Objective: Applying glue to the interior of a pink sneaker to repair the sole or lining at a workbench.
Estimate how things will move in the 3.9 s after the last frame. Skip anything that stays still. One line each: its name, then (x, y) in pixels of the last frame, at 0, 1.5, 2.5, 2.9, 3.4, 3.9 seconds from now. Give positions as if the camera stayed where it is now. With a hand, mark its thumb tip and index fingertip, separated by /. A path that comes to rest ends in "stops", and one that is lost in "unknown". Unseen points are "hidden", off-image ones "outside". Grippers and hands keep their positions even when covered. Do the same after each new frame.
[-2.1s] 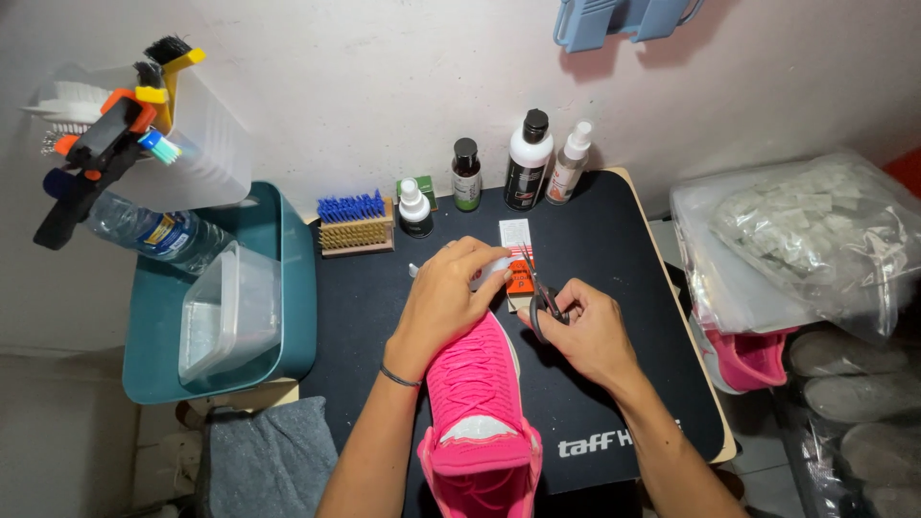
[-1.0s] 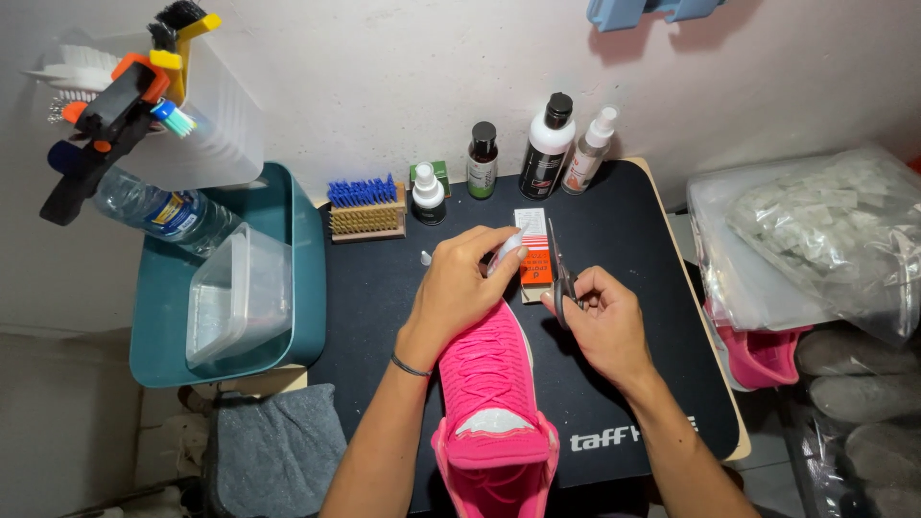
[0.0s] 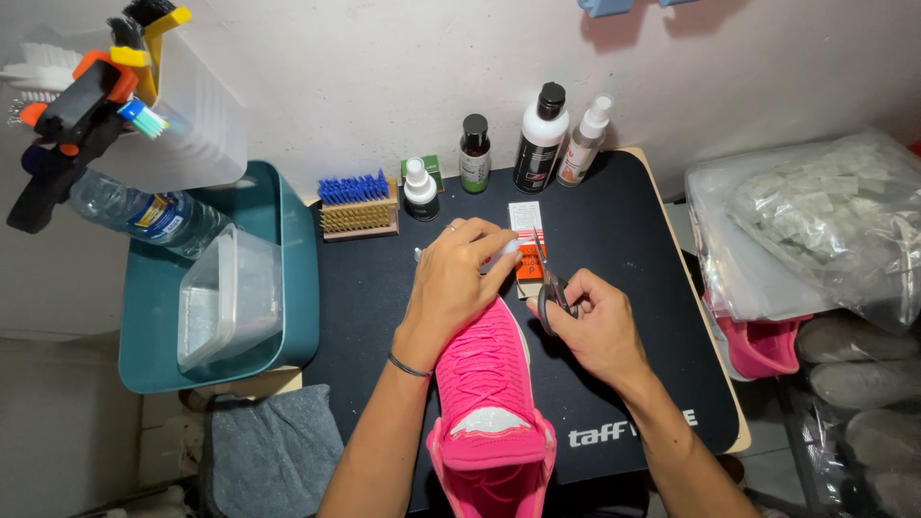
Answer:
black-handled scissors: (548, 282) (542, 281) (543, 279) (542, 280) (548, 287) (566, 267)
right hand: (537, 303)/(561, 311) (533, 296)/(561, 313) (531, 297)/(563, 311) (531, 298)/(562, 312) (541, 296)/(565, 312) (560, 289)/(580, 302)

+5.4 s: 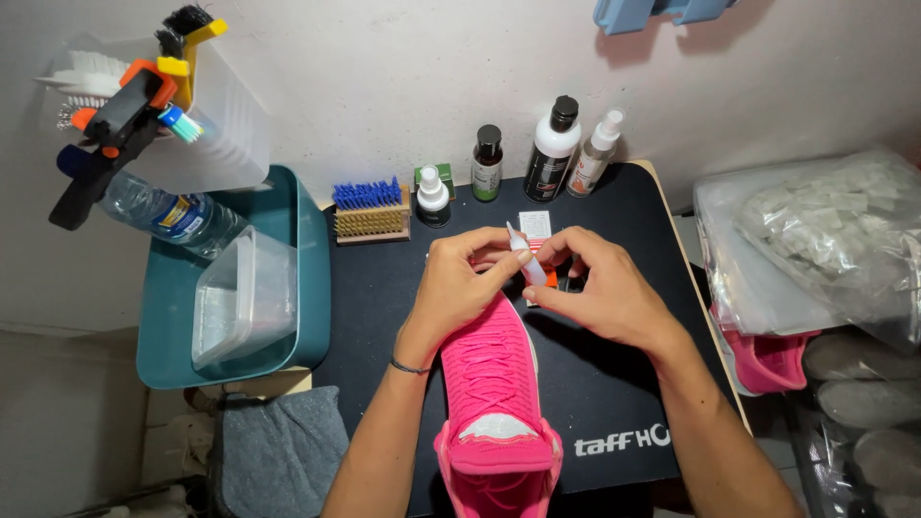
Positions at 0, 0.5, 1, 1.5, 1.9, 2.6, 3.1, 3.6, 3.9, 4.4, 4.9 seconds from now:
small white glue bottle: (528, 263) (578, 238) (591, 234) (588, 236) (588, 236) (588, 236) (588, 239) (588, 239) (592, 230) (593, 223) (588, 233)
left hand: (523, 259)/(525, 237) (501, 233)/(506, 221) (463, 228)/(471, 213) (478, 232)/(486, 220) stops
right hand: (533, 294)/(542, 263) (570, 250)/(580, 232) (588, 238)/(595, 220) (588, 239)/(589, 220) (586, 240)/(586, 220) (585, 241)/(586, 219) (587, 242)/(586, 220) (585, 244)/(585, 221) (593, 235)/(598, 215) (609, 221)/(603, 213) (589, 238)/(597, 213)

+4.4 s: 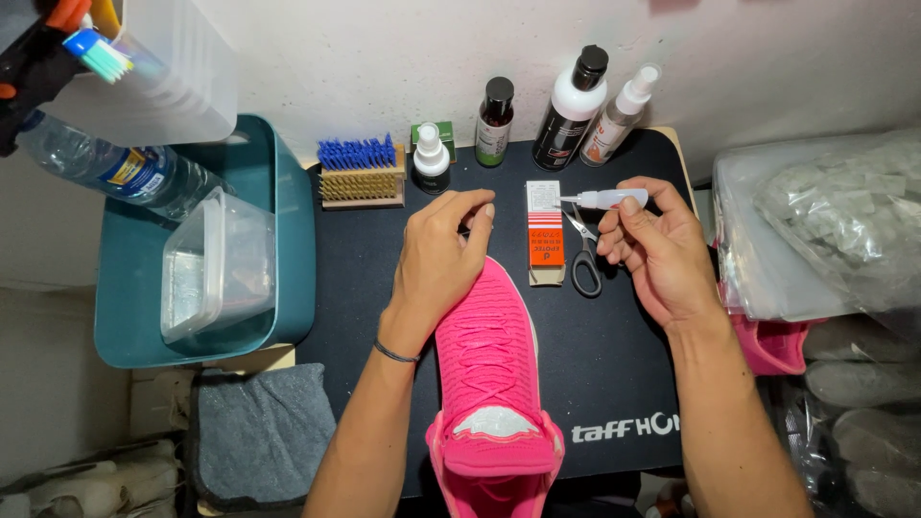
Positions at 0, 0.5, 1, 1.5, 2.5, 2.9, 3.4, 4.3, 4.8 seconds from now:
small white glue bottle: (612, 199) (604, 209) (603, 207) (603, 207) (558, 227) (559, 228) (558, 228) (537, 237) (533, 246)
black-handled scissors: (587, 248) (587, 248) (587, 248) (587, 248) (587, 248) (587, 248) (587, 248) (600, 250) (603, 257)
left hand: (487, 208)/(495, 197) (486, 208)/(495, 197) (486, 209)/(495, 198) (486, 209)/(495, 199) (550, 244)/(560, 209) (551, 244)/(559, 213) (552, 246)/(560, 215) (550, 249)/(551, 226) (553, 255)/(549, 231)
right hand: (630, 198)/(623, 188) (605, 216)/(616, 188) (605, 214)/(610, 181) (604, 215)/(608, 181) (554, 252)/(567, 230) (555, 253)/(567, 234) (555, 252)/(565, 233) (592, 259)/(622, 223) (588, 285)/(613, 251)

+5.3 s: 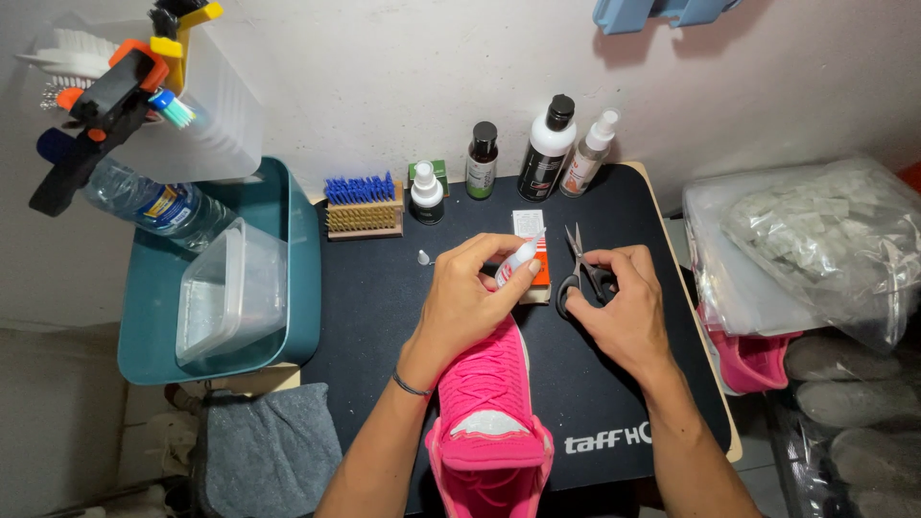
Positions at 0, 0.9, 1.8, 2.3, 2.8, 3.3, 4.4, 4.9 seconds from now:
small white glue bottle: (517, 262) (513, 256) (509, 250) (502, 256) stops
black-handled scissors: (581, 269) (586, 264) (577, 268) (594, 266) (594, 267) (560, 283) (553, 277) (550, 273)
left hand: (535, 265)/(529, 249) (529, 259)/(527, 244) (518, 247)/(517, 236) (523, 256)/(518, 239) (522, 258)/(518, 238) (512, 253)/(514, 233) (515, 257)/(510, 240) (518, 260)/(514, 242)
right hand: (573, 292)/(589, 260) (574, 284)/(589, 245) (578, 280)/(581, 265) (591, 281)/(615, 274) (593, 293)/(609, 277) (563, 299)/(574, 300) (544, 292)/(567, 317) (540, 298)/(559, 313)

